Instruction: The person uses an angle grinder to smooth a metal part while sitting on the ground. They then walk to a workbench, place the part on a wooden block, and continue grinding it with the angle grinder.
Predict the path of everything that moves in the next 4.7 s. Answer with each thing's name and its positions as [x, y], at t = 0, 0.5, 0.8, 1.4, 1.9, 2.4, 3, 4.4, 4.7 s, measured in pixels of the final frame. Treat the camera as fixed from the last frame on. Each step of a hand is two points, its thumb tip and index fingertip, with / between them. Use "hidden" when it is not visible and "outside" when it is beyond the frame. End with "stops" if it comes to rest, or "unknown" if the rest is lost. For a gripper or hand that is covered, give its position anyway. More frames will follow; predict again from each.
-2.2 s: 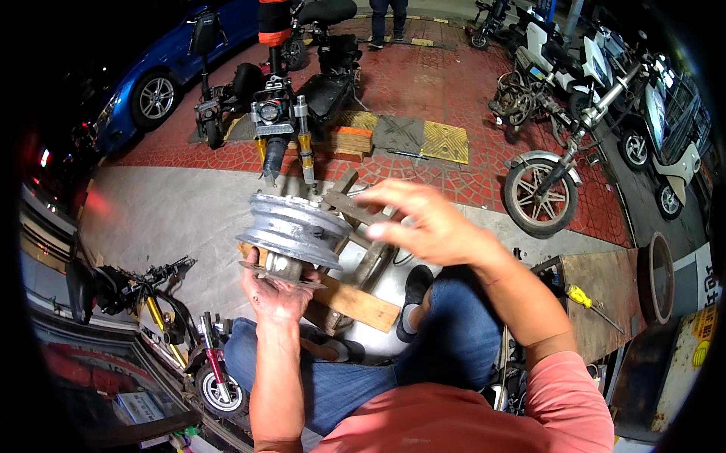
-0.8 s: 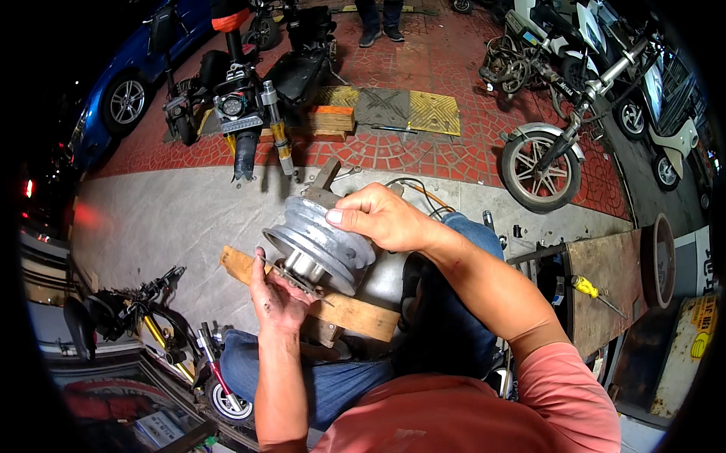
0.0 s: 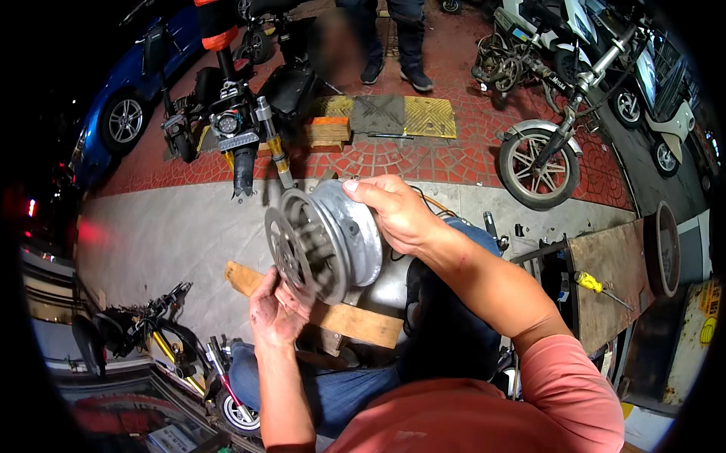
silver wheel rim with brake disc: [329, 240] [348, 207] [365, 178] [317, 225] [333, 243] [330, 232] [336, 221] stops
light wooden plank: [314, 310] [314, 310] [314, 310] [312, 291] [317, 286] [328, 272] [334, 263] stops
left hand: [268, 271]/[285, 259] [262, 282]/[270, 284] [294, 308]/[281, 303] [312, 296]/[290, 284] [311, 289]/[294, 288] [320, 275]/[311, 266] [324, 268]/[311, 257] [268, 277]/[273, 281] [279, 274]/[285, 275]
right hand: [345, 183]/[337, 203] [360, 162]/[358, 190] [380, 143]/[379, 168] [338, 228]/[343, 219] [370, 264]/[366, 259] [355, 260]/[353, 246] [419, 139]/[422, 151] [446, 280]/[465, 278] [456, 275]/[465, 278]

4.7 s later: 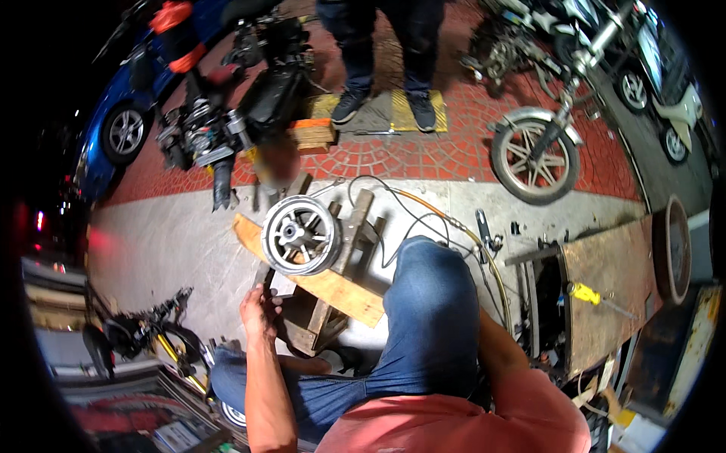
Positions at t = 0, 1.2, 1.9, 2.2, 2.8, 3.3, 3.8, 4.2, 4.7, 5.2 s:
red angle grinder with wire brush and cord: [426, 270] [273, 303] [235, 291] [239, 300] [186, 321] [168, 338] [240, 338] [274, 333] [227, 295] [211, 298]
left hand: [257, 286]/[264, 286] [265, 323]/[272, 293] [224, 302]/[232, 283] [218, 295]/[230, 286] [164, 334]/[168, 314] [170, 328]/[170, 315] [282, 342]/[281, 316] [281, 365]/[277, 311] [195, 321]/[196, 279] [196, 301]/[196, 281]
right hand: [445, 276]/[457, 278] [368, 173]/[370, 159] [296, 333]/[300, 290] [304, 330]/[296, 292] [307, 314]/[288, 268] [373, 212]/[372, 197] [183, 318]/[166, 300] [234, 268]/[239, 259] [322, 294]/[314, 293] [307, 317]/[301, 308]

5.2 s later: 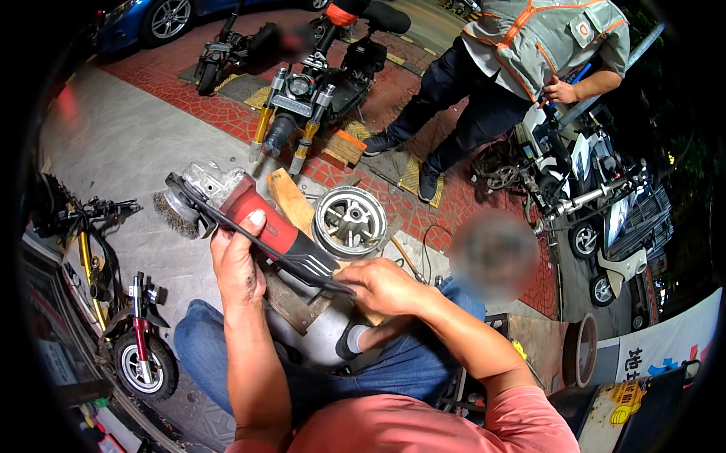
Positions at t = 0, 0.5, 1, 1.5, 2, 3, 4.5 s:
red angle grinder with wire brush and cord: [256, 223] [317, 246] [348, 271] [360, 269] [296, 222] [345, 255] [335, 283]
left hand: [253, 215]/[249, 196] [341, 265]/[344, 240] [364, 302]/[369, 280] [364, 298]/[375, 260] [310, 227]/[304, 203] [351, 268]/[346, 256] [286, 291]/[368, 265]
right hand: [348, 290]/[340, 280] [424, 253]/[427, 237] [390, 218]/[393, 195] [373, 225]/[366, 219] [344, 295]/[335, 290] [446, 223]/[446, 217] [437, 246]/[450, 236]

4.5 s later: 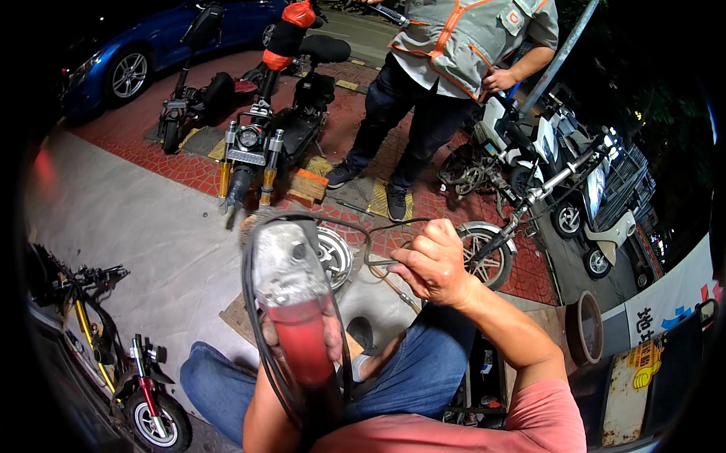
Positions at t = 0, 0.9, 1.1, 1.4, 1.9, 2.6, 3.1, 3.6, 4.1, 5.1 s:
red angle grinder with wire brush and cord: [298, 323] [258, 279] [267, 270] [258, 266] [296, 280] [336, 308] [342, 314] [301, 292] [231, 273] [339, 322]
left hand: [254, 337]/[325, 301] [248, 262]/[255, 261] [265, 254]/[265, 252] [254, 253]/[258, 249] [316, 286]/[316, 271] [342, 346]/[348, 322] [342, 345]/[354, 325] [310, 327]/[316, 281] [236, 272]/[232, 258] [341, 359]/[339, 308]
right hand: [393, 270]/[402, 258] [364, 334]/[366, 330] [361, 341]/[364, 332] [356, 339]/[361, 334] [378, 271]/[380, 254] [366, 228]/[372, 218] [377, 230]/[385, 218] [326, 275]/[316, 271] [302, 335]/[307, 334] [375, 236]/[371, 235]

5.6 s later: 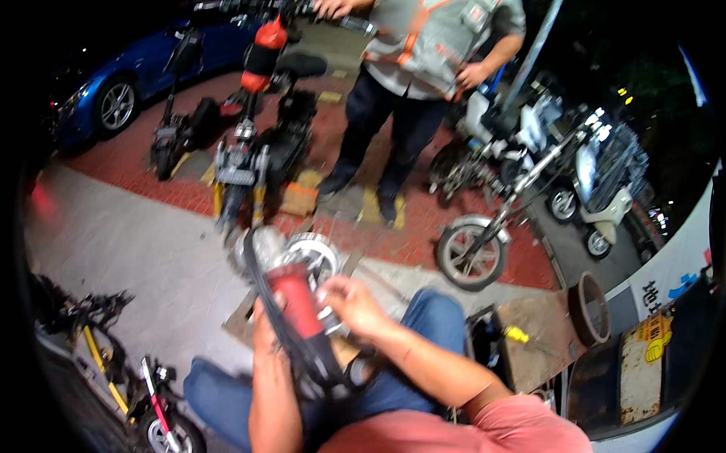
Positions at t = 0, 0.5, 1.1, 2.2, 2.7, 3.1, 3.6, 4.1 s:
left hand: [275, 294]/[291, 279] [255, 288]/[281, 288] [270, 287]/[293, 289] [266, 284]/[290, 277] [272, 283]/[296, 287] [274, 283]/[289, 280] [282, 285]/[292, 282] [291, 287]/[296, 284]
right hand: [318, 292]/[316, 298] [308, 307]/[303, 308] [319, 310]/[310, 313] [333, 309]/[327, 309] [322, 304]/[313, 300] [316, 304]/[313, 305] [308, 317]/[290, 295] [312, 317]/[296, 291]

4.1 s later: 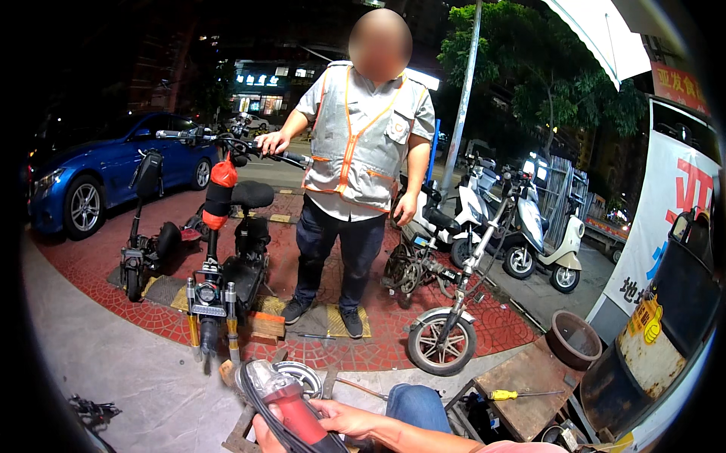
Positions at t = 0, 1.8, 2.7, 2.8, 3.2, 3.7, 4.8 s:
red angle grinder with wire brush and cord: [290, 413] [338, 342] [357, 316] [357, 314] [357, 331] [353, 337] [350, 340]
left hand: [285, 405]/[288, 402] [279, 424]/[271, 419] [302, 422]/[286, 408] [311, 425]/[299, 416] [309, 438]/[294, 434] outside/[280, 436] [318, 438]/[296, 434]
right hand: [309, 426]/[290, 408] [345, 327]/[322, 335] [349, 327]/[350, 324] [349, 328]/[350, 323] [365, 308]/[347, 316] [358, 315]/[345, 321] [358, 315]/[345, 324]

